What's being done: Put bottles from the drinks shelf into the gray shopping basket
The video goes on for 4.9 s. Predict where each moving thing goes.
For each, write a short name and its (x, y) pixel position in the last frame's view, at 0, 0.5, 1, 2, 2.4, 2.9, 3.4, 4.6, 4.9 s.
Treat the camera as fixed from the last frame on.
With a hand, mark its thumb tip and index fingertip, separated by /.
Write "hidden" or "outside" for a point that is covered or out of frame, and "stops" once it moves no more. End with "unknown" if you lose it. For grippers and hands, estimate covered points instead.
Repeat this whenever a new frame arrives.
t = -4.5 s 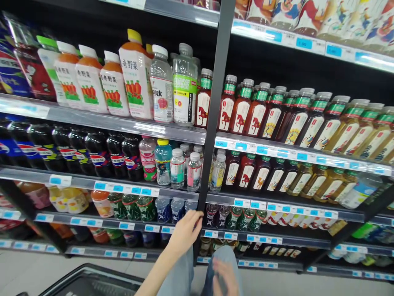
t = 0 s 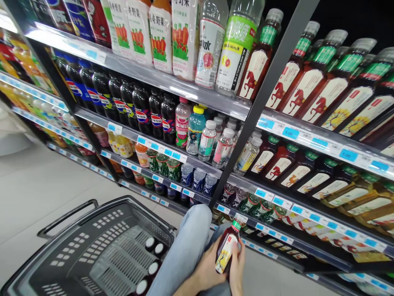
dark tea bottle with yellow flower label: (228, 248) (231, 265) (234, 265) (233, 261) (230, 260) (233, 255) (232, 262) (126, 278) (120, 269)
left hand: (224, 277)/(226, 235) (227, 284)/(228, 272) outside/(226, 252) (228, 276)/(227, 254) (220, 246)/(222, 266) (227, 259)/(224, 249) (218, 246)/(222, 274) (112, 259)/(100, 269) (121, 259)/(115, 261)
right hand: (235, 243)/(236, 239) (245, 246)/(236, 244) (256, 250)/(247, 247) (253, 249)/(247, 249) (252, 249)/(246, 248) (254, 246)/(247, 246) (253, 244)/(246, 246) (170, 283)/(163, 283) (169, 288)/(161, 291)

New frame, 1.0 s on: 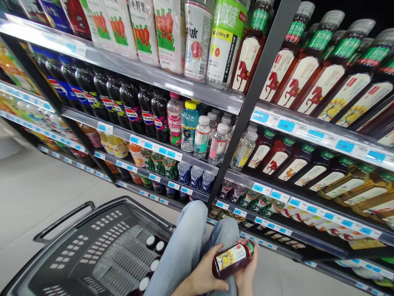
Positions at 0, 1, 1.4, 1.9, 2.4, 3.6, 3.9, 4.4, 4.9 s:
dark tea bottle with yellow flower label: (233, 259) (232, 255) (229, 254) (232, 250) (232, 256) (123, 279) (119, 269) (136, 260) (150, 265)
left hand: outside/(225, 247) (227, 270)/(226, 248) (219, 241)/(222, 261) (226, 254)/(223, 244) (217, 241)/(221, 268) (107, 262)/(95, 272) (119, 259)/(113, 262) (140, 257)/(137, 252) (154, 259)/(152, 254)
right hand: (254, 243)/(246, 241) (252, 243)/(246, 242) (250, 243)/(245, 242) (252, 239)/(246, 240) (251, 238)/(245, 240) (169, 281)/(162, 281) (168, 285)/(159, 289) (169, 283)/(160, 286) (173, 279)/(164, 269)

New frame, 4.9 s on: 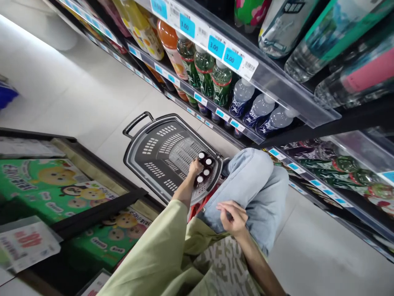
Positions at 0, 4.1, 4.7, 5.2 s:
dark tea bottle with white illustrated label: hidden (262, 192) (255, 192) (266, 204)
left hand: (201, 165)/(199, 161) (262, 188)/(259, 183) (254, 181)/(261, 190) (264, 202)/(264, 188)
right hand: (223, 209)/(218, 205) (250, 202)/(275, 193) (242, 207)/(263, 195) (267, 209)/(257, 195)

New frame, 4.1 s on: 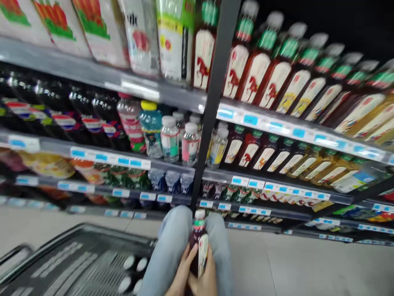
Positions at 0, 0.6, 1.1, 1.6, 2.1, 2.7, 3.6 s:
dark tea bottle with white illustrated label: (199, 247) (193, 252) (206, 257) (204, 259) (193, 272) (191, 284) (183, 291)
left hand: (198, 243)/(199, 241) (187, 240)/(200, 246) (199, 254)/(199, 241) (201, 255)/(198, 238) (200, 251)/(193, 244) (187, 256)/(193, 251) (187, 267)/(185, 271)
right hand: (188, 267)/(205, 237) (186, 284)/(200, 249) (205, 260)/(200, 256) (210, 246)/(196, 270) outside/(187, 265) outside/(187, 278) outside/(182, 287)

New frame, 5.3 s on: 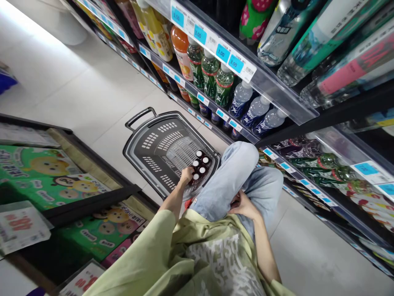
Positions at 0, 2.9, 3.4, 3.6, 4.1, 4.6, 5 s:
dark tea bottle with white illustrated label: hidden hidden hidden (352, 210) (250, 178) (246, 199) (246, 194)

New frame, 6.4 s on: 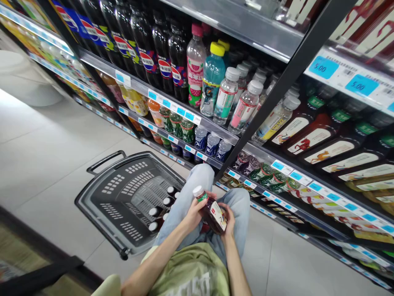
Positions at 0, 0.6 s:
dark tea bottle with white illustrated label: (212, 212) (194, 212)
left hand: (207, 199)/(211, 194) (184, 194)/(184, 194)
right hand: (227, 204)/(219, 204) (218, 207)/(209, 211)

